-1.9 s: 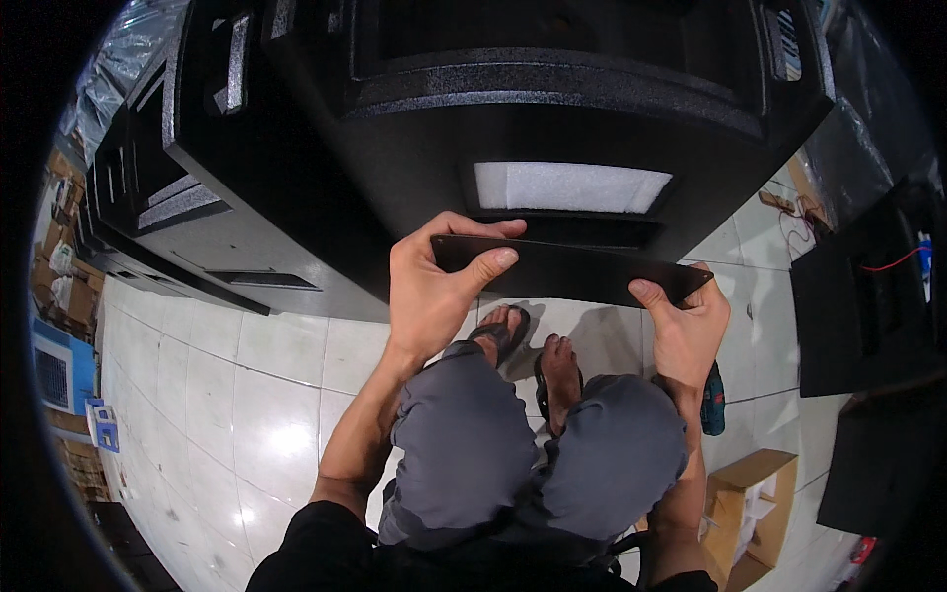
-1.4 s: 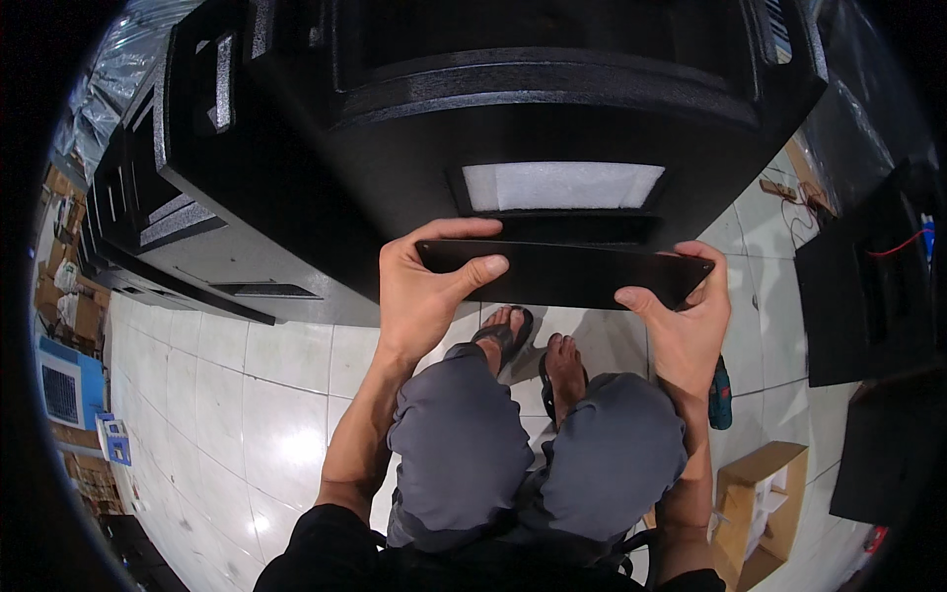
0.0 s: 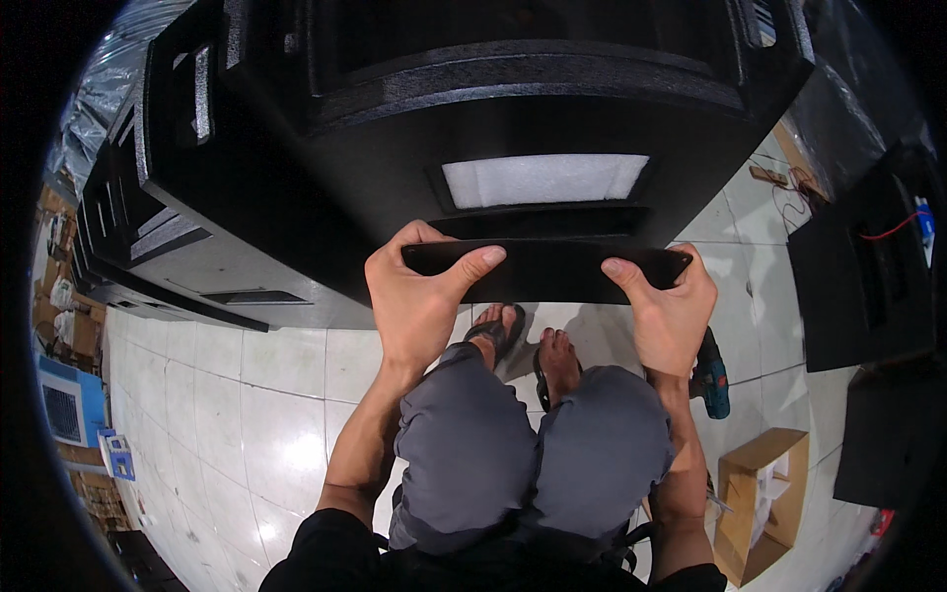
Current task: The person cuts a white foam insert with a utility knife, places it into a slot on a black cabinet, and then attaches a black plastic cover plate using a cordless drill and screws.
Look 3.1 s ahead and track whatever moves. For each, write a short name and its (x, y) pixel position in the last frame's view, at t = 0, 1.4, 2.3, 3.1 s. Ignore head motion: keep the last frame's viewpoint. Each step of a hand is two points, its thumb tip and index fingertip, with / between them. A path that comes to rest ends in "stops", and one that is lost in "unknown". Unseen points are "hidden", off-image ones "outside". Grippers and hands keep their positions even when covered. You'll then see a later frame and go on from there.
black plastic cover plate: (547, 271) (569, 196) (557, 176) (564, 191)
left hand: (496, 251)/(459, 267) (545, 278)/(570, 244) (547, 213)/(586, 188) (551, 186)/(598, 105)
right hand: (611, 263)/(642, 264) (649, 206)/(652, 199) (615, 223)/(641, 195) (551, 211)/(584, 169)

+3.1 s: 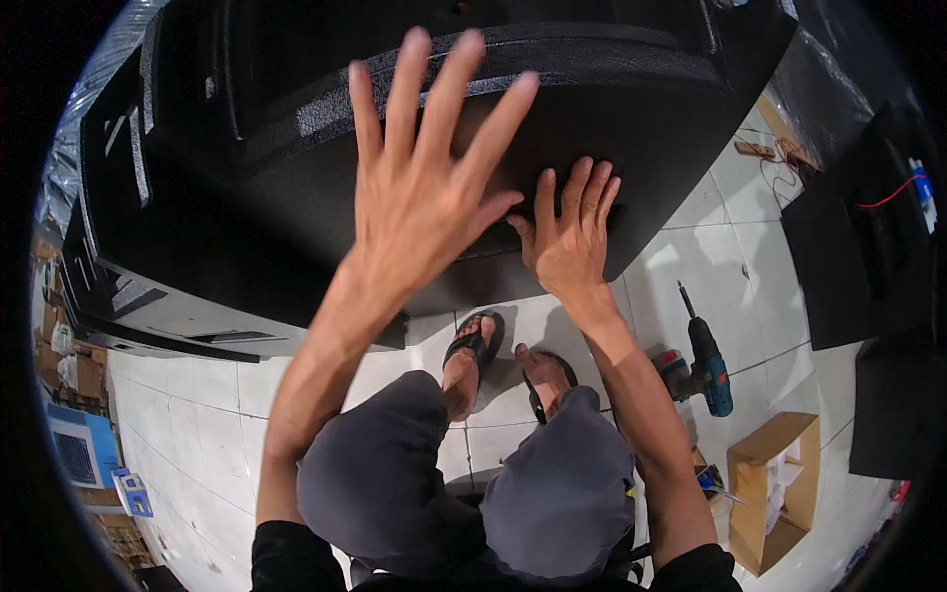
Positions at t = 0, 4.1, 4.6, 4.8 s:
black plastic cover plate: (525, 195) (494, 182) stops
right hand: (515, 218)/(543, 169) (679, 268)/(676, 275) (683, 272)/(682, 282) (715, 296)/(711, 299)

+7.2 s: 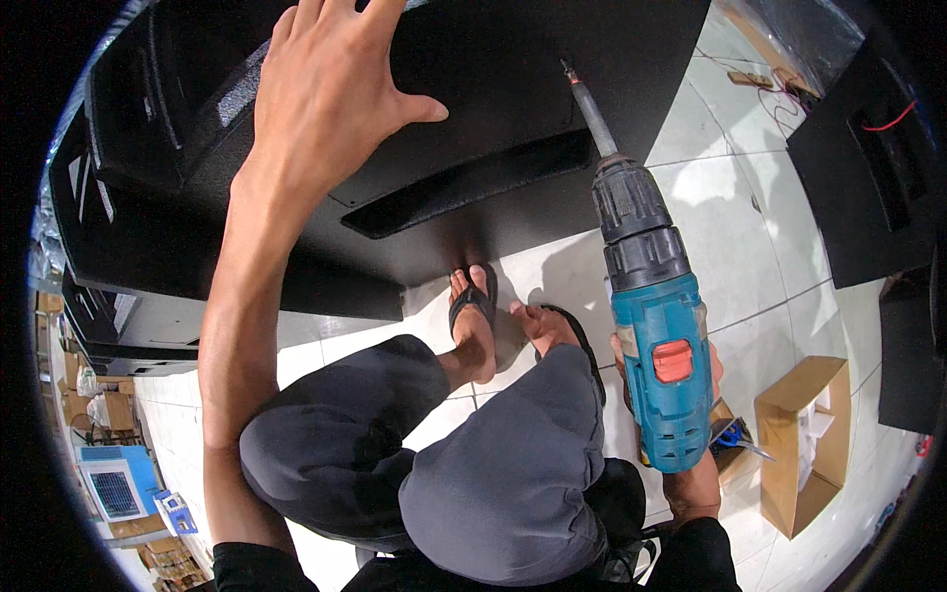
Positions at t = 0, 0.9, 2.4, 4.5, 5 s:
teal cordless drill: hidden hidden (678, 288) (776, 526) (760, 512)
left hand: (414, 100)/outside (427, 98)/outside (427, 83)/outside (373, 46)/outside (374, 51)/outside

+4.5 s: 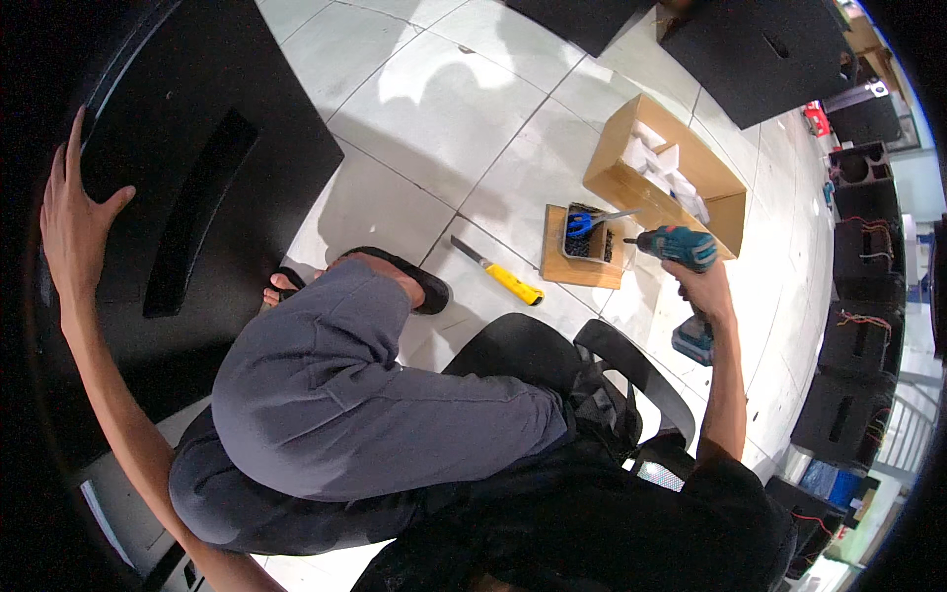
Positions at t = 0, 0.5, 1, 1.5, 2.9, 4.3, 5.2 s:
teal cordless drill: (682, 249) (662, 255) (707, 274) (844, 264) (342, 261) (368, 275) (373, 300)
small black screw: hidden hidden (624, 242) (508, 66) (191, 322) (204, 330) (191, 248)
left hand: (100, 187)/(86, 125) (102, 189)/(86, 125) (118, 181)/(105, 109) (122, 267)/(168, 203) (177, 340)/(185, 315) (195, 353)/(192, 325) (159, 325)/(174, 307)
right hand: (667, 264)/(675, 257) (648, 267)/(655, 271) (690, 290)/(697, 281) (817, 343)/(828, 249) (355, 337)/(359, 264) (379, 336)/(379, 296) (376, 370)/(373, 327)

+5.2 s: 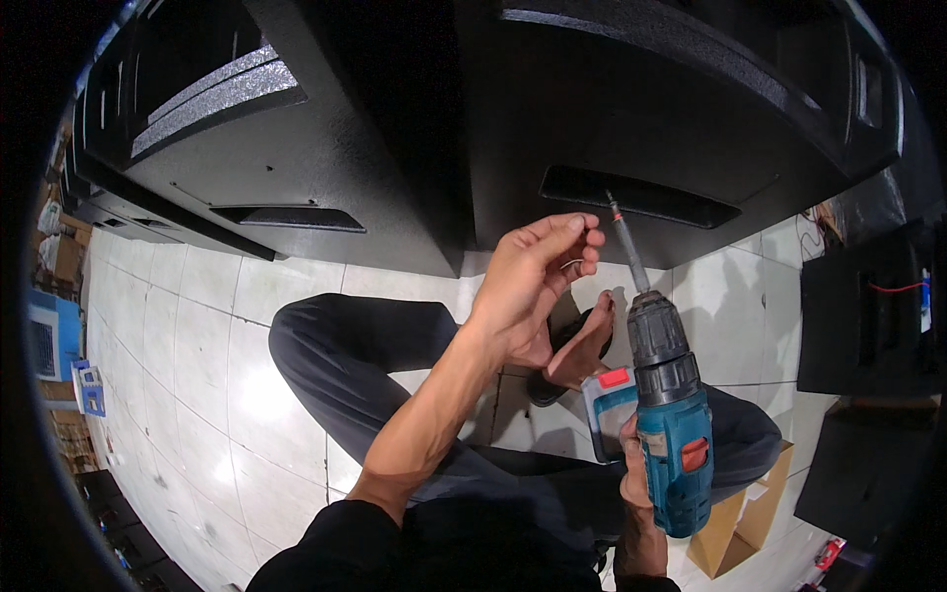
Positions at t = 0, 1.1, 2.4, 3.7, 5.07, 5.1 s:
teal cordless drill: (670, 419) (641, 424) (629, 372) (628, 370) (630, 383) (629, 383)
small black screw: (610, 197) (605, 174) (614, 124) (612, 125) (621, 135) (621, 135)
left hand: (577, 213)/(596, 225) (599, 140)/(582, 184) (613, 143)/(607, 185) (614, 144)/(603, 184) (615, 152)/(613, 177) (615, 153)/(613, 175)
right hand: (605, 442)/(646, 427) (624, 428)/(642, 420) (613, 379)/(634, 381) (613, 382)/(630, 392) (604, 401)/(633, 391) (604, 400)/(633, 391)

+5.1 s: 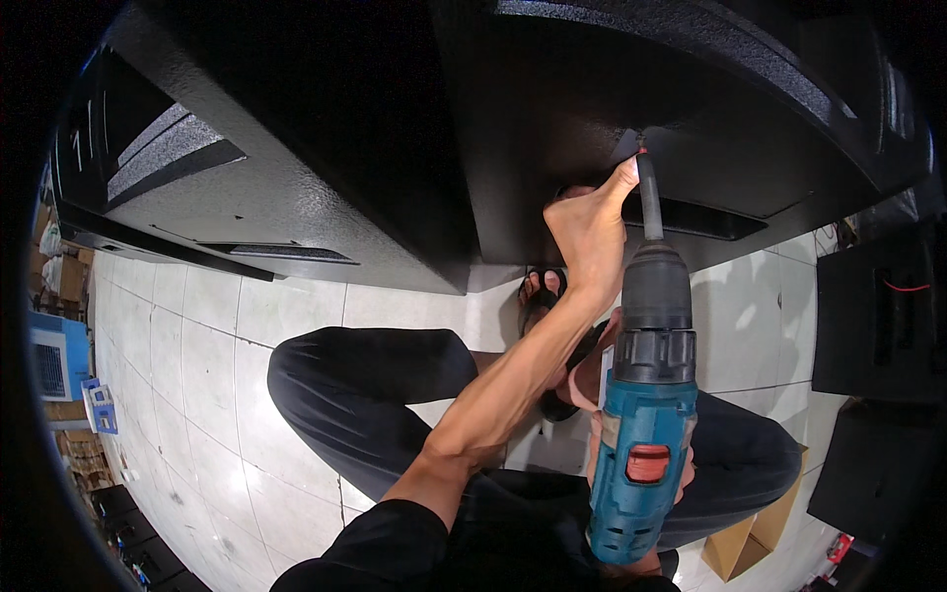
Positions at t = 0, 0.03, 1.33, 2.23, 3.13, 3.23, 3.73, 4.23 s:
teal cordless drill: (648, 407) (647, 407) (619, 366) (648, 434) (649, 447) (647, 445) (653, 440) (642, 444)
small black screw: (641, 141) (641, 141) (634, 119) stops
small black screw: hidden hidden hidden hidden (636, 280) (634, 281) (613, 282) (595, 284)
left hand: (634, 160)/(632, 187) (635, 161)/(631, 184) (579, 213)/(581, 238) (621, 150)/(634, 160) (633, 265)/(643, 277) (630, 268)/(641, 280) (544, 273)/(554, 275) (584, 257)/(604, 244)
right hand: (620, 426)/(650, 415) (621, 426)/(651, 414) (621, 392)/(679, 344) (621, 443)/(663, 427) (607, 465)/(644, 454) (606, 464)/(646, 451) (604, 464)/(642, 453) (593, 472)/(643, 439)

